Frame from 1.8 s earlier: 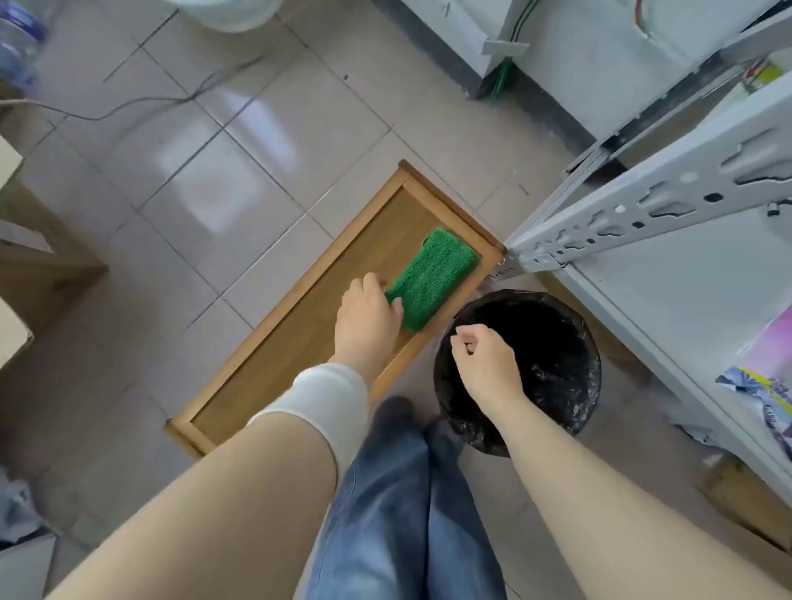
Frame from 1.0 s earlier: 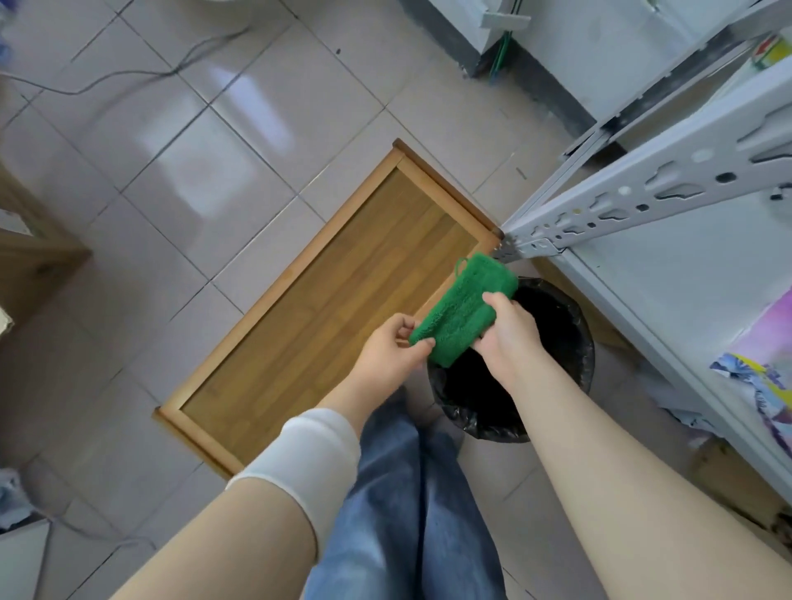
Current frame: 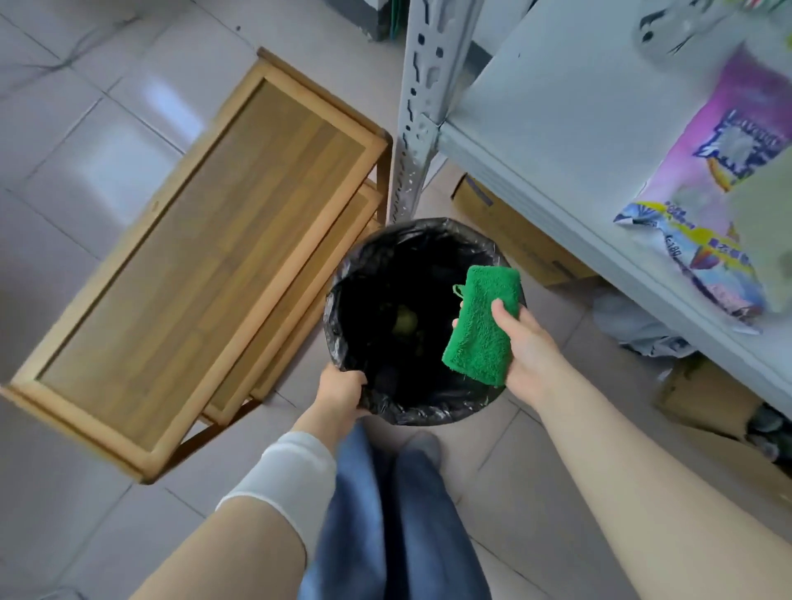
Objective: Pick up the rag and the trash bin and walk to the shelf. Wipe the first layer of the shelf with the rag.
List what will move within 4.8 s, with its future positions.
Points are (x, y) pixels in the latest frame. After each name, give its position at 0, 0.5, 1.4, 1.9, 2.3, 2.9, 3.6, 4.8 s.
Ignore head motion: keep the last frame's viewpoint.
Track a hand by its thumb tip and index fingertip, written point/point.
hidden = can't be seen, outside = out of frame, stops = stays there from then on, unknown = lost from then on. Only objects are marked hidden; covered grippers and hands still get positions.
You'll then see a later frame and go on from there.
trash bin with black liner: (423, 322) outside hidden hidden hidden hidden hidden hidden
left hand: (363, 384)/(366, 365) outside unknown

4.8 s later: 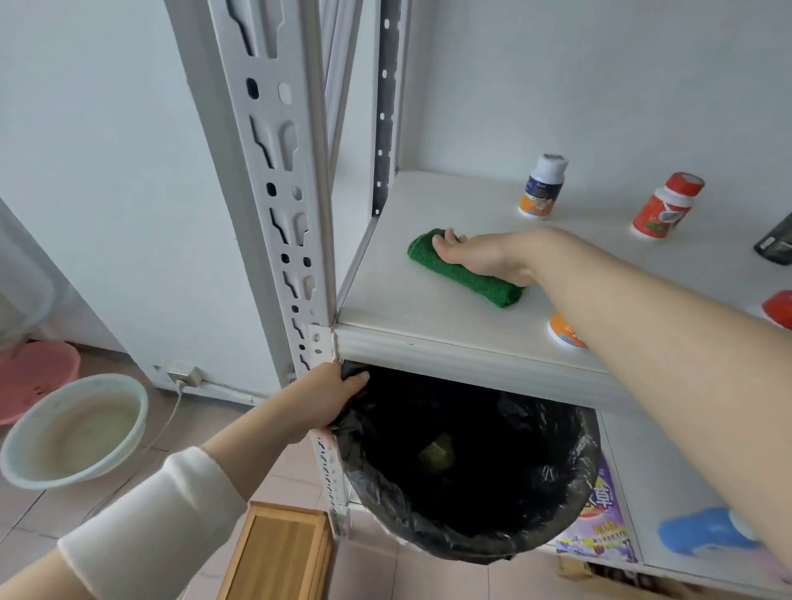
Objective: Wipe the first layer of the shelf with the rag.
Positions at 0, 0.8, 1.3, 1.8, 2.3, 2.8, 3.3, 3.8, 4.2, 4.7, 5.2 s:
green rag: (464, 270) (442, 353) (456, 271) (462, 390) (779, 329) (630, 224) (605, 283) (619, 291) (619, 304) (623, 348) (670, 415)
trash bin with black liner: (465, 452) (457, 457) (457, 460) (472, 477) (578, 517) (625, 501) (633, 488) (627, 479) (637, 493) (628, 502) (634, 510)
left hand: (369, 369)/(357, 386) (369, 378)/(360, 398) (369, 376)/(355, 401) (384, 390)/(373, 410) (478, 425)/(464, 442) (517, 431)/(517, 440) (527, 416)/(521, 420) (526, 405)/(517, 415) (528, 403)/(533, 414) (531, 413)/(526, 428) (535, 424)/(528, 438)
right hand: (431, 246)/(442, 240) (449, 355)/(416, 331) (450, 271)/(446, 244) (453, 377)/(422, 347) (745, 297)/(725, 252) (613, 213)/(587, 191) (596, 283)/(556, 262) (608, 285)/(558, 275) (594, 283)/(568, 252) (628, 323)/(610, 304) (699, 387)/(656, 353)

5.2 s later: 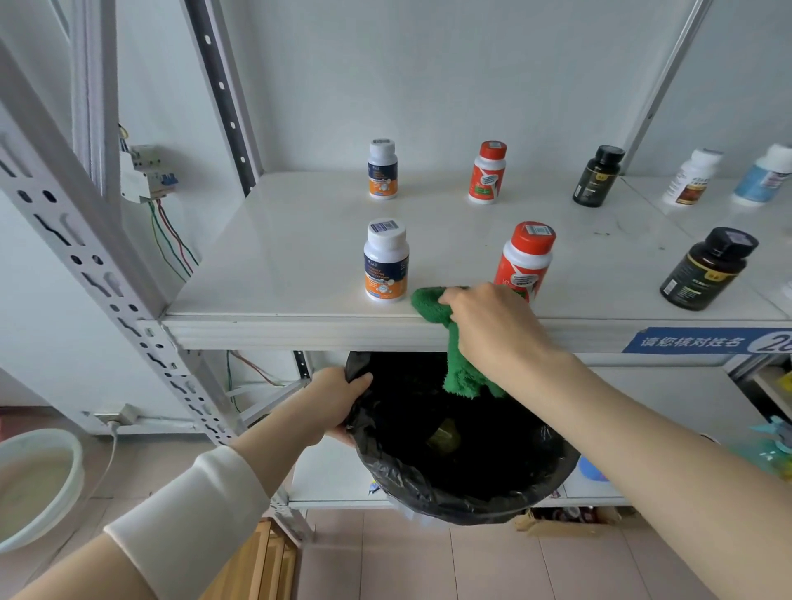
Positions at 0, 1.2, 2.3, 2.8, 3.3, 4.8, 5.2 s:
green rag: (455, 340) (698, 139) (601, 237) (565, 250) (505, 226) (594, 305) (610, 336)
trash bin with black liner: (460, 430) (592, 418) (615, 409) (607, 403) (600, 404) (606, 411) (600, 421)
left hand: (373, 375)/(373, 389) (503, 376)/(506, 390) (514, 359)/(519, 358) (502, 362)/(511, 364) (498, 362)/(486, 360) (517, 369)/(513, 385) (516, 382)/(513, 400)
right hand: (468, 311)/(443, 291) (700, 117)/(682, 103) (598, 223)/(567, 215) (565, 251)/(526, 237) (507, 225)/(471, 219) (584, 309)/(558, 276) (632, 357)/(609, 327)

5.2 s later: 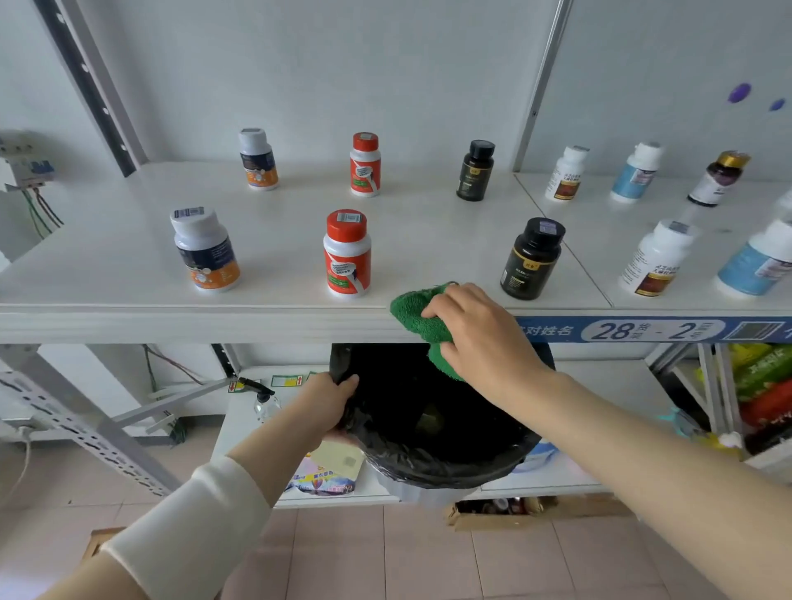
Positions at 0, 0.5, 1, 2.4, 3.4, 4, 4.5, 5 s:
green rag: (431, 324) (526, 436) outside outside outside outside outside outside
trash bin with black liner: (441, 411) (506, 460) outside outside outside outside outside outside
left hand: (360, 373)/(361, 391) (415, 426)/(410, 442) (692, 477)/(674, 487) outside outside outside outside outside
right hand: (450, 345)/(429, 316) (525, 426)/(523, 395) outside outside outside outside outside outside

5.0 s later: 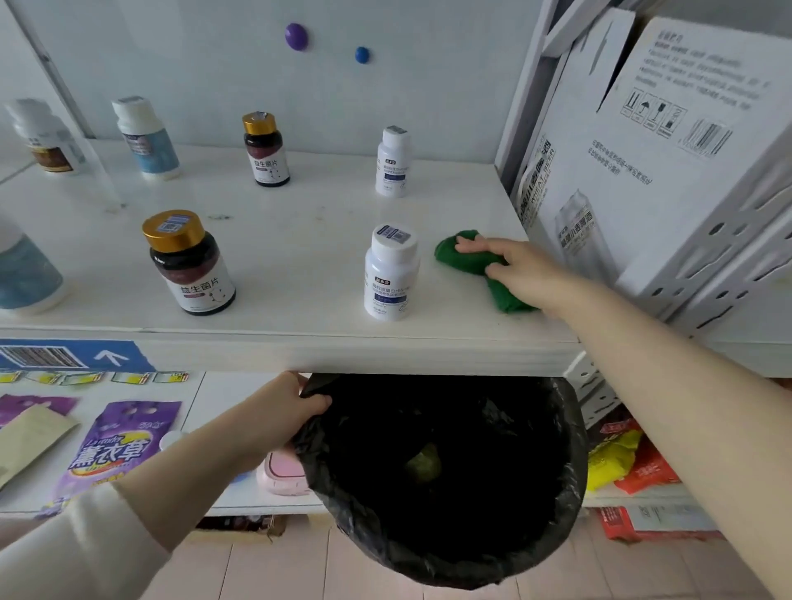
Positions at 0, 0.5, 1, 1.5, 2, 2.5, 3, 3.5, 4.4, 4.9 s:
green rag: (483, 268) (527, 372) (481, 342) (513, 337) (414, 408) (307, 256) (333, 212) (275, 216) (200, 203) (151, 206)
trash bin with black liner: (439, 470) (435, 474) (441, 479) (456, 495) (380, 501) (306, 483) (300, 451) (291, 426) (216, 422) (216, 416)
left hand: (328, 400)/(333, 403) (328, 406)/(332, 414) (328, 421)/(336, 430) (328, 453)/(332, 465) (250, 480)/(242, 493) (179, 450)/(177, 444) (187, 401)/(188, 390) (178, 397)/(186, 379) (89, 427)/(78, 418) (88, 412)/(85, 403)
right hand: (488, 269)/(453, 243) (520, 350)/(488, 321) (485, 334)/(452, 302) (527, 330)/(492, 300) (410, 379)/(381, 346) (299, 234)/(284, 194) (329, 167)/(342, 166) (254, 202)/(250, 184) (175, 183)/(167, 170) (142, 208)/(101, 201)

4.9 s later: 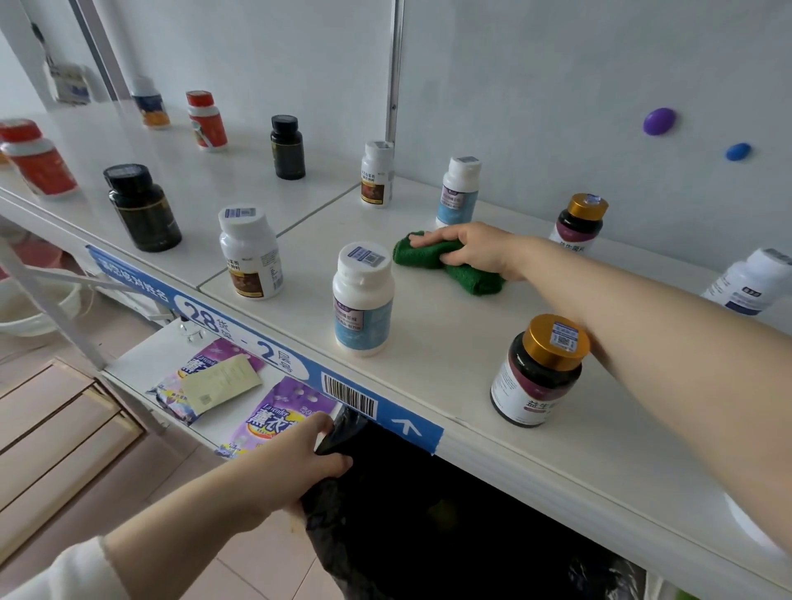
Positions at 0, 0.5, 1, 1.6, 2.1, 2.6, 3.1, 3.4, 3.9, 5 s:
green rag: (448, 262) (490, 293) (593, 365) (625, 443) outside outside outside outside outside (2, 462)
trash bin with black liner: (468, 529) (478, 547) (506, 597) outside outside outside outside outside outside outside
left hand: (357, 461)/(347, 440) (363, 457)/(360, 436) (391, 486)/(388, 466) (401, 524)/(398, 500) (414, 555)/(410, 527) (411, 588)/(403, 557) outside outside outside outside
right hand: (442, 262)/(409, 246) (502, 292)/(458, 285) (585, 344)/(540, 328) (660, 434)/(592, 401) (709, 589)/(660, 540) outside/(595, 565) outside outside outside (4, 439)/(16, 438)

